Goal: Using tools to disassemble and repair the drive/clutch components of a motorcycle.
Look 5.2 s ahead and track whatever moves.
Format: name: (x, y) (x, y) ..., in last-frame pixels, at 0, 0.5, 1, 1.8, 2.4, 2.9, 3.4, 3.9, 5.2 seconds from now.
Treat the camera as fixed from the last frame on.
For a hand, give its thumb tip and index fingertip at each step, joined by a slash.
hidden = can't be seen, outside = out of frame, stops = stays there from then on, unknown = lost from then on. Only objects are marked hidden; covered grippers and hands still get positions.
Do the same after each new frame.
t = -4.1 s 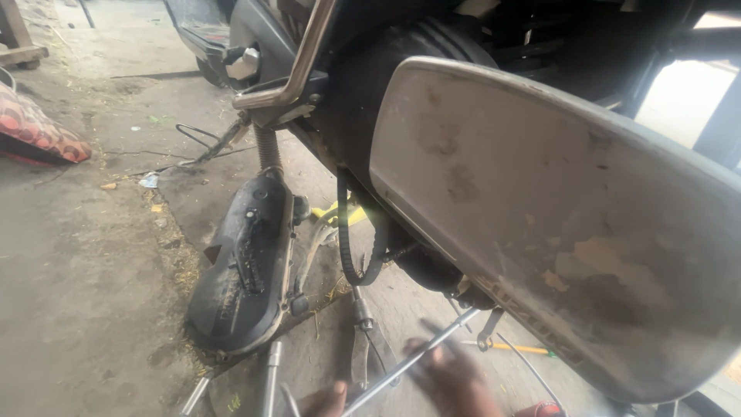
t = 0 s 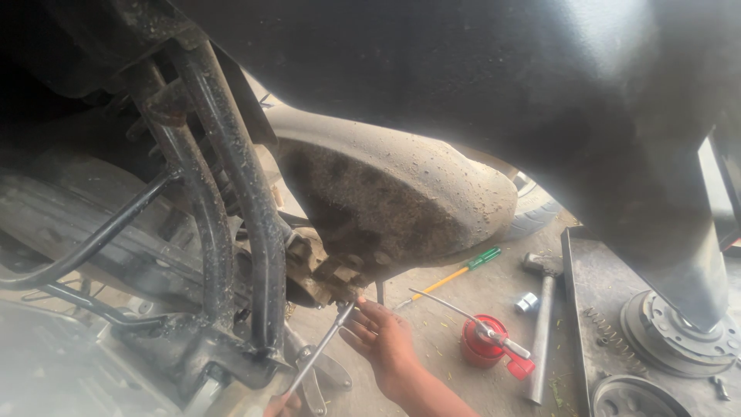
chrome T-handle socket wrench: (316, 353) (324, 351) (325, 349) outside outside outside (293, 407) (300, 400) (295, 352)
right hand: (364, 304)/(356, 306) (363, 302)/(353, 305) (359, 304)/(350, 303) (329, 374)/(326, 370) (262, 355)/(271, 370) (261, 359)/(267, 376) (302, 337)/(311, 324) (320, 305)/(329, 310) (356, 296)/(348, 287)

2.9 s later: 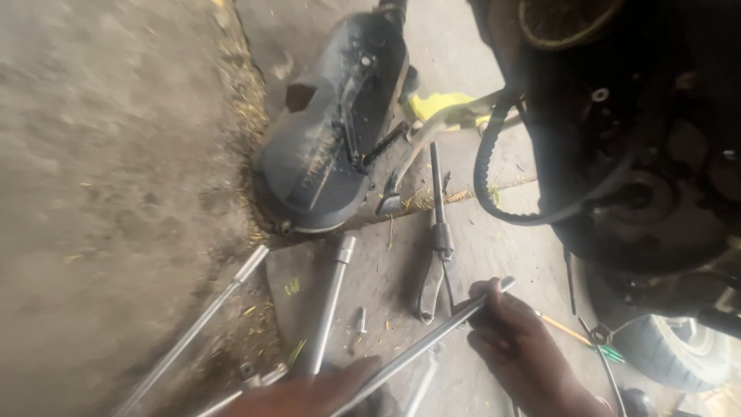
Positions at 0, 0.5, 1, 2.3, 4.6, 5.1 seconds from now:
chrome T-handle socket wrench: (415, 351) (442, 347) (447, 347) (491, 306) (492, 294) (488, 295)
left hand: outside/(358, 378) (372, 384)/(393, 352) (394, 370)/(411, 335) (438, 327)/(452, 292) (424, 344)/(413, 336) (405, 358)/(429, 333)
right hand: (502, 288)/(477, 303) (511, 303)/(510, 296) (549, 297)/(523, 301) (542, 314)/(541, 299) unknown

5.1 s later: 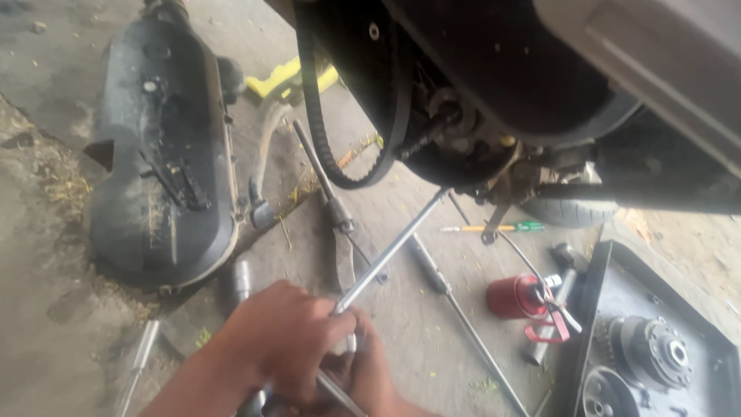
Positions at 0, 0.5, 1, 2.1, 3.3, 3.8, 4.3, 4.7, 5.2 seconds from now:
chrome T-handle socket wrench: (383, 259) (376, 261) (376, 262) (377, 260) (371, 253) (361, 271) (358, 272) (348, 265) (359, 253)
left hand: (313, 377)/(331, 337) (322, 376)/(327, 337) (321, 364)/(338, 334) (338, 365)/(335, 344) (315, 309)/(314, 311) (298, 286)/(320, 308) (349, 296)/(321, 305) (338, 306)/(332, 303) (335, 279)/(334, 263)
right hand: (357, 321)/(304, 352) (349, 304)/(299, 338) (354, 313)/(294, 354) (359, 304)/(320, 316) (332, 304)/(302, 345) (371, 281)/(354, 258) (370, 254)/(374, 264) (377, 254)/(365, 239) (376, 248)/(378, 242)

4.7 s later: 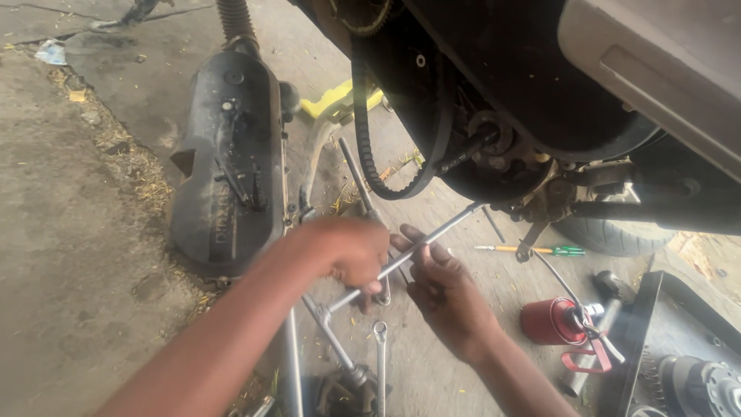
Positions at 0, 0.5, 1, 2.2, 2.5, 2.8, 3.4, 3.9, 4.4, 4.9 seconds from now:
chrome T-handle socket wrench: (394, 264) (404, 255) (414, 257) (419, 251) (414, 251) (418, 254) (419, 253) (420, 262) (415, 280) (383, 320)
left hand: (382, 299)/(377, 297) (381, 275)/(381, 261) (393, 284)/(386, 275) (416, 263)/(402, 252) (414, 244)/(409, 243) (414, 253)/(412, 248) (419, 250)/(418, 239) (434, 265)/(421, 263) (409, 290)/(408, 276) (401, 313)/(395, 307)
right hand: (421, 257)/(411, 242) (420, 252)/(421, 248) (435, 241)/(420, 238) (449, 247)/(434, 246) (450, 243)/(435, 228) (455, 232)/(441, 232) (491, 216)/(482, 221) (493, 210)/(482, 215) (485, 221)/(475, 216) (462, 264)/(432, 263)

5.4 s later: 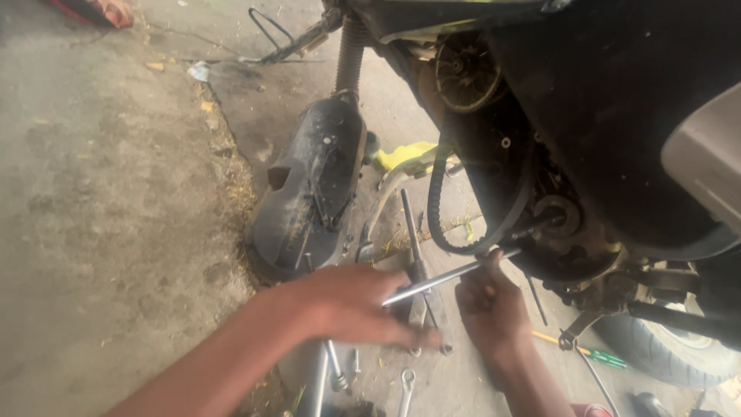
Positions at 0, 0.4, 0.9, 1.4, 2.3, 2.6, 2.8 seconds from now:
chrome T-handle socket wrench: (411, 291) (422, 263) (439, 266) (452, 288) (462, 286) (449, 301) (458, 279)
left hand: (434, 342)/(404, 292) (344, 370)/(407, 254) (396, 384)/(416, 266) (373, 320)/(409, 322) (369, 353)/(374, 347) (393, 382)/(396, 357) (423, 340)/(433, 324)
right hand: (497, 258)/(493, 251) (508, 238)/(507, 242) (483, 268)/(460, 278) (363, 337)/(349, 315) (351, 365)/(374, 318) (408, 355)/(402, 340) (405, 341)/(406, 319)

